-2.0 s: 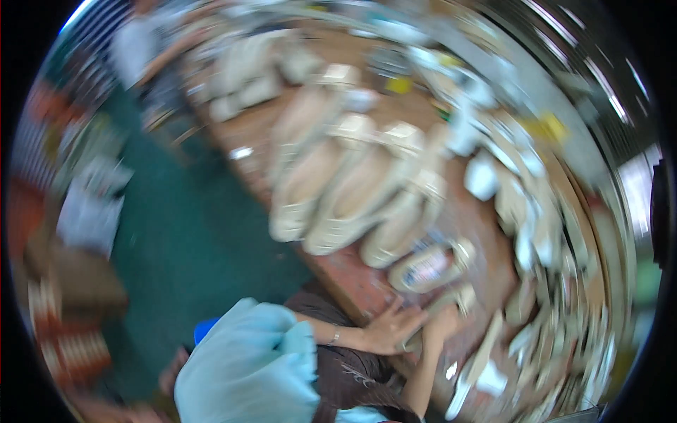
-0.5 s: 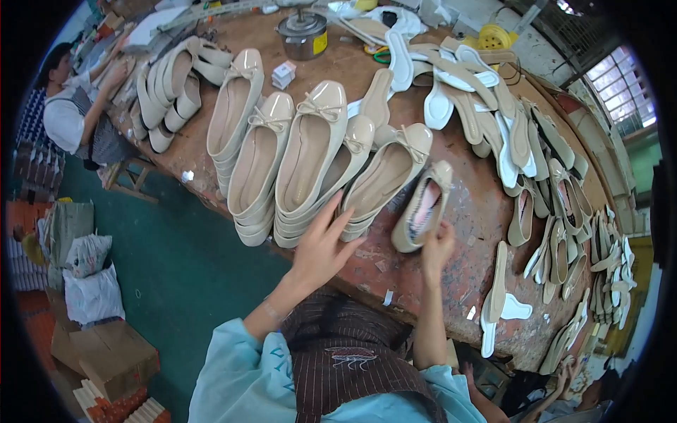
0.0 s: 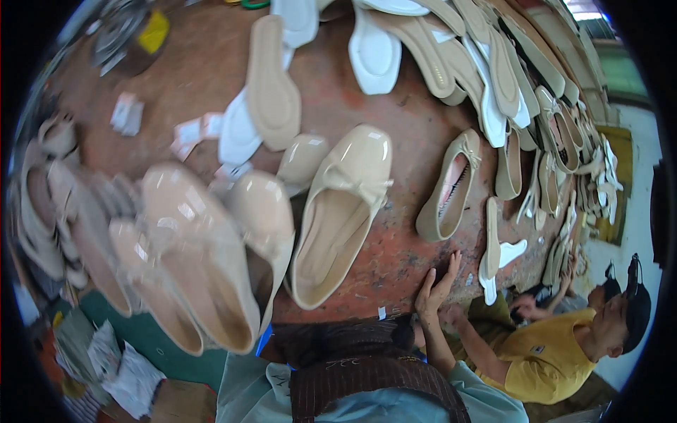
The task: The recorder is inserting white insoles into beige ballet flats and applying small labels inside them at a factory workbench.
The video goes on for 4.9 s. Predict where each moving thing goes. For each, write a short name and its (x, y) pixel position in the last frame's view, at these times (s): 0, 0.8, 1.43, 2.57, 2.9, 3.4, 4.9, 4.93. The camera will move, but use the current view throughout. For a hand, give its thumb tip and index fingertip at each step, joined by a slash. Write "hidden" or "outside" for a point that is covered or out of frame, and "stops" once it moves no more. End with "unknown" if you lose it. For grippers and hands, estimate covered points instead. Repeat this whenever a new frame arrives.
bundle of pink and white tags: (127, 113) (127, 113) (127, 113) (127, 113) (137, 114) (114, 129) hidden hidden
pink and white hang tag: (188, 133) (188, 133) (188, 133) (188, 133) (188, 133) (279, 105) hidden hidden
left hand: (261, 281)/(255, 280) (209, 311)/(208, 308) (207, 308)/(210, 304) (116, 125)/(117, 111) (152, 126)/(147, 100) (124, 140)/(118, 115) (144, 323)/(123, 313) (154, 328)/(134, 319)
right hand: (433, 269)/(454, 253) (437, 265)/(451, 251) (363, 279)/(387, 255) (236, 113)/(229, 105) (207, 149)/(188, 116) (303, 97)/(270, 89) (358, 251)/(361, 245) (354, 247)/(358, 242)

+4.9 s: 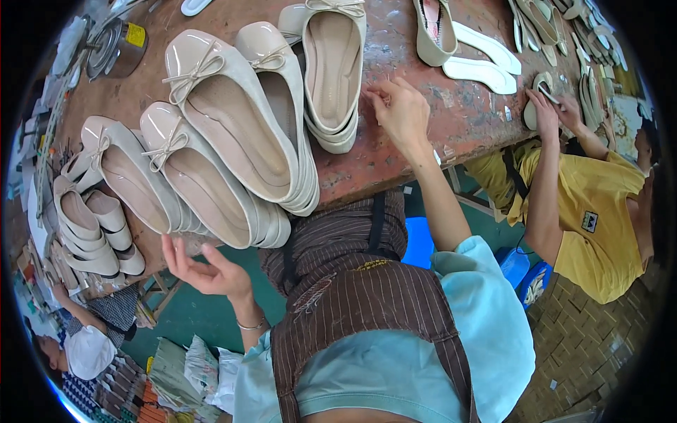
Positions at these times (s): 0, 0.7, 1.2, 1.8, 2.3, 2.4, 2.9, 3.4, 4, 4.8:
glossy beige flat with bow: (196, 176) (196, 176) (196, 176) (200, 163) (200, 159) (200, 159) (200, 159) (199, 156) (199, 161) (198, 163)
left hand: (200, 244)/(176, 239) (198, 225)/(184, 219) (175, 218)/(166, 214) (197, 182)/(188, 173) (196, 182)/(189, 174) (197, 182)/(189, 174) (197, 182)/(187, 171) (198, 183)/(186, 170) (195, 178)/(186, 177) (195, 182)/(189, 184)
right hand: (372, 99)/(373, 93) (409, 78)/(408, 77) (432, 64)/(430, 62) (219, 179)/(224, 183) (212, 174)/(218, 179) stops

